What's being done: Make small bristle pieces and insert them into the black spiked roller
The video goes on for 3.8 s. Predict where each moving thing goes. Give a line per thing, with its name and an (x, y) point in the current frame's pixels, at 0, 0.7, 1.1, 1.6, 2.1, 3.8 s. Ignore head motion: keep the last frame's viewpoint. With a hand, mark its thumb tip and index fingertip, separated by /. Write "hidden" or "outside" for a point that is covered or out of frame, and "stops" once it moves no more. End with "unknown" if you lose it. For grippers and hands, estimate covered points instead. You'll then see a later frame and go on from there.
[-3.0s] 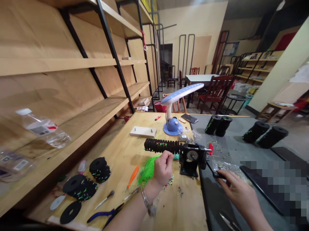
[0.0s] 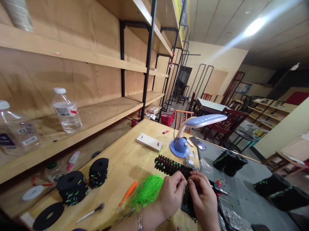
left hand: (187, 180)/(186, 190) (185, 180)/(186, 189) (185, 180)/(186, 189) (185, 182)/(186, 190) (187, 182)/(190, 190) (174, 212)/(176, 222)
right hand: (191, 179)/(189, 181) (189, 179)/(188, 179) (189, 179)/(186, 180) (189, 179)/(187, 177) (193, 179)/(190, 179) (198, 205)/(196, 200)

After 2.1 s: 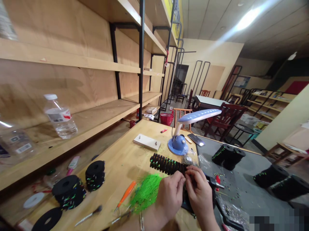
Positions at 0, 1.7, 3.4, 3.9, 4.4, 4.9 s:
left hand: (183, 178)/(185, 186) (170, 209)/(172, 219) unknown
right hand: (188, 175)/(185, 175) (193, 201)/(191, 195) (175, 220)/(166, 215) unknown

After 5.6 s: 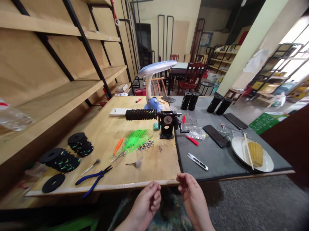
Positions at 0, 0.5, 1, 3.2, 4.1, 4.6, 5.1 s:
orange-tipped bristle bundle: (119, 157) (119, 157) (119, 157) (135, 176) (120, 158) (148, 189) (149, 189)
left hand: (159, 183)/(159, 189) (149, 190)/(149, 186) (170, 181)/(169, 180) (140, 175)/(139, 180) (128, 158)/(127, 154) (151, 187)/(149, 191) (151, 188)/(151, 193)
right hand: (186, 175)/(181, 175) (182, 175)/(179, 183) (166, 190)/(162, 196) (150, 174)/(150, 180) unknown

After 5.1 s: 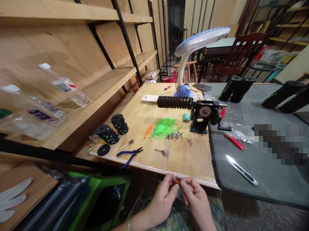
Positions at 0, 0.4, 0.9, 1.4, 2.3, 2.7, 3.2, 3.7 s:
orange-tipped bristle bundle: (176, 182) (176, 183) (174, 180) (174, 180) (178, 186) (174, 186) (171, 180) (153, 170)
left hand: (180, 183)/(179, 187) (182, 185)/(181, 185) (181, 181)/(177, 186) (180, 181)/(177, 186) (182, 187)/(181, 191) (182, 188)/(180, 192) (175, 179)/(178, 182) (159, 167)/(161, 166)
right hand: (182, 180)/(181, 186) (182, 181)/(181, 188) (183, 183)/(183, 190) (179, 185)/(183, 194) (184, 181)/(185, 188) (184, 182)/(184, 189) (177, 191)/(181, 197) (189, 190)/(189, 197)

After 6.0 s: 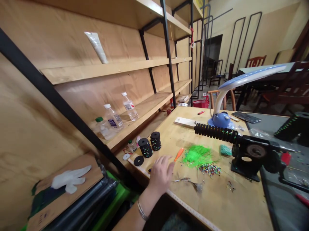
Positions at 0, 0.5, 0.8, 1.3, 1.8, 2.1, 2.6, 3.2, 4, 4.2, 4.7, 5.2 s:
gray-tipped bristle bundle with white stem: hidden (161, 158) (179, 197) outside outside outside outside outside outside outside outside outside
left hand: (172, 163)/(173, 158) (158, 160)/(162, 156) (183, 194)/(179, 192) outside outside outside outside outside outside outside outside outside

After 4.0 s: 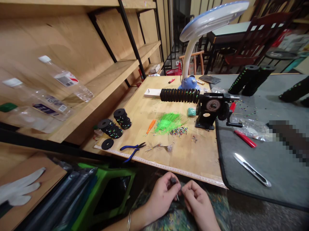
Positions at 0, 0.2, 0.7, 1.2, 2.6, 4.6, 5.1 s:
gray-tipped bristle bundle with white stem: (175, 187) (175, 186) (177, 188) (176, 189) (170, 188) (131, 138) (131, 138)
left hand: (182, 184)/(178, 186) (181, 187)/(179, 188) (181, 191)/(181, 191) (179, 191)/(180, 193) (181, 186)/(180, 184) (180, 150)/(182, 150) (197, 142)/(198, 143)
right hand: (182, 185)/(184, 194) (183, 184)/(184, 192) (186, 181)/(186, 187) (184, 182)/(185, 190) (187, 190)/(188, 198) unknown

